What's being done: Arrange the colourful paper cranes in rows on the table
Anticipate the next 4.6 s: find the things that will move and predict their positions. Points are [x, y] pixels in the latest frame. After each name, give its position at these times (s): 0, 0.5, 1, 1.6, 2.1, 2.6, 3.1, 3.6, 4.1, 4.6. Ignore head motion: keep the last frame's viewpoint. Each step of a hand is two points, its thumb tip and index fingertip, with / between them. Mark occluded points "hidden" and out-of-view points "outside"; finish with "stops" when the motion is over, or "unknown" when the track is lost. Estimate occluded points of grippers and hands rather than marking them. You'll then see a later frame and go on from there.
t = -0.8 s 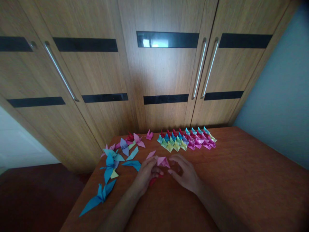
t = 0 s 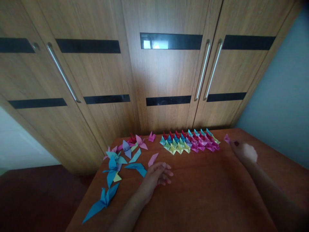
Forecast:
pink paper boat: [227, 139] [223, 142] [223, 142] [224, 142] [224, 142] [224, 142] [216, 139] stops
yellow paper boat: [216, 140] [216, 140] [217, 138] [188, 154] [180, 171] [170, 158] [168, 157] [167, 157] [168, 149] [168, 149]
left hand: [166, 164]/[170, 169] [165, 163]/[169, 167] [165, 163]/[169, 168] [168, 167]/[168, 159] [174, 173]/[178, 174] [168, 164]/[169, 165] [167, 164]/[166, 166] [166, 163]/[165, 165] [168, 156]/[167, 158] [168, 156]/[167, 156]
right hand: [230, 141]/[232, 144] [224, 141]/[228, 142] [220, 140]/[223, 143] [196, 156]/[193, 156] [190, 168]/[186, 165] [228, 142]/[233, 143] [219, 142]/[221, 143] [220, 141]/[221, 141] [203, 151]/[201, 150] [203, 152]/[201, 152]

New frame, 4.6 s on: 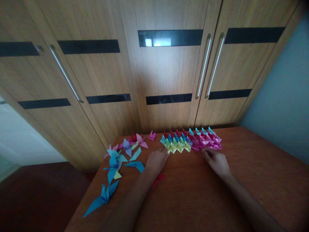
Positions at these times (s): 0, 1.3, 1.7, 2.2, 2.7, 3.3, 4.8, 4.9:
blue paper crane: [105, 197] [106, 196] [109, 194] [133, 181] [133, 178] [135, 179] [172, 162] [172, 161]
red paper crane: [159, 179] [149, 182] [149, 181] [148, 181] [148, 182] [147, 173] stops
left hand: [167, 154]/[167, 155] [100, 197]/[102, 193] [105, 197]/[107, 190] [129, 181]/[132, 176] [111, 167]/[107, 160] [129, 182]/[135, 175] [162, 163]/[163, 166] [162, 162]/[162, 166]
right hand: [204, 151]/[202, 151] [162, 180]/[158, 175] [159, 176]/[156, 172] [154, 174]/[151, 169] [155, 172]/[152, 170] [157, 171]/[153, 169] [184, 159]/[185, 163] [186, 157]/[187, 163]

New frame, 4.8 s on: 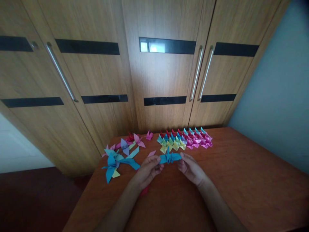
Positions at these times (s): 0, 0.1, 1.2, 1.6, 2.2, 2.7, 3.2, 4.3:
blue paper crane: [169, 158] [170, 158] [171, 156] [174, 155] [174, 153] [173, 153] [170, 154] [170, 154]
left hand: [160, 160]/[161, 162] [161, 158]/[161, 162] [168, 157]/[168, 155] [172, 155]/[174, 153] [172, 153]/[173, 151] [171, 153]/[172, 150] [162, 157]/[163, 153] [140, 154]/[142, 149]
right hand: [181, 155]/[181, 159] [182, 153]/[183, 159] [184, 151]/[184, 156] [185, 153]/[185, 159] [184, 154]/[183, 159] [184, 154]/[184, 160] [182, 155]/[182, 161] [174, 160]/[176, 167]

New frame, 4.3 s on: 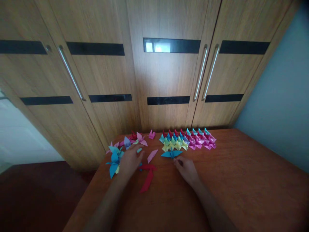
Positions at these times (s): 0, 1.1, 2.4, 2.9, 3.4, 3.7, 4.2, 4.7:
lavender paper crane: [127, 142] [130, 145] [164, 168] [165, 167] [165, 161] stops
left hand: [142, 152]/[144, 147] [127, 143]/[126, 145] [161, 169]/[161, 170] [161, 167]/[162, 169] [157, 162]/[157, 165] [156, 160]/[155, 164] [156, 159]/[156, 164] [160, 161]/[159, 165]
right hand: [176, 160]/[177, 167] [172, 164]/[175, 171] [167, 167]/[167, 172] [171, 165]/[170, 170] [177, 158]/[178, 163] [178, 156]/[179, 162] [180, 153]/[179, 160] [170, 165]/[170, 167]

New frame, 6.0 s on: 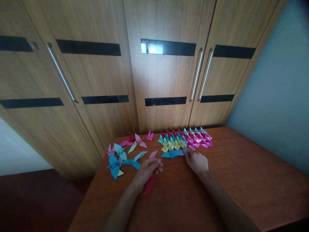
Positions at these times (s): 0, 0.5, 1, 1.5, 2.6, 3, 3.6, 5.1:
magenta paper crane: [150, 136] [150, 136] [150, 136] [152, 136] [168, 160] [173, 163] [170, 169] [171, 161]
left hand: [162, 160]/[163, 167] [162, 160]/[164, 167] [153, 152]/[154, 154] [149, 135]/[151, 135] [165, 167]/[169, 164] [166, 166]/[168, 160] [167, 169]/[167, 165] [163, 162]/[162, 167]
right hand: [187, 153]/[189, 155] [187, 154]/[189, 156] [183, 162]/[183, 165] [182, 162]/[183, 167] [174, 175]/[169, 162] [177, 164]/[178, 170] [173, 168]/[172, 161] [185, 158]/[185, 165]

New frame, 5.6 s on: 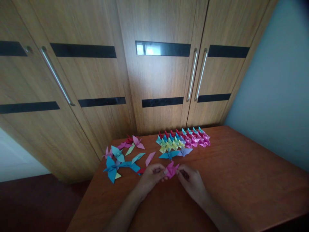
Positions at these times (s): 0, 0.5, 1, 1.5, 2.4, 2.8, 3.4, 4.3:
magenta paper crane: [171, 170] [175, 169] [200, 154] [198, 148] stops
blue paper crane: [112, 169] [112, 169] [112, 169] [112, 169] [112, 169] [112, 169] [113, 169] [148, 166]
left hand: [168, 170]/[168, 175] [170, 173]/[170, 178] [170, 173]/[170, 177] [169, 171]/[169, 175] [169, 171]/[169, 175] [167, 170]/[168, 174] [111, 164]/[110, 158] [143, 166]/[145, 166]
right hand: [177, 171]/[177, 176] [182, 169]/[180, 173] [205, 156]/[206, 157] [200, 150]/[201, 152] [199, 150]/[201, 152] [200, 151]/[202, 154] [181, 167]/[182, 173] [179, 164]/[178, 169]

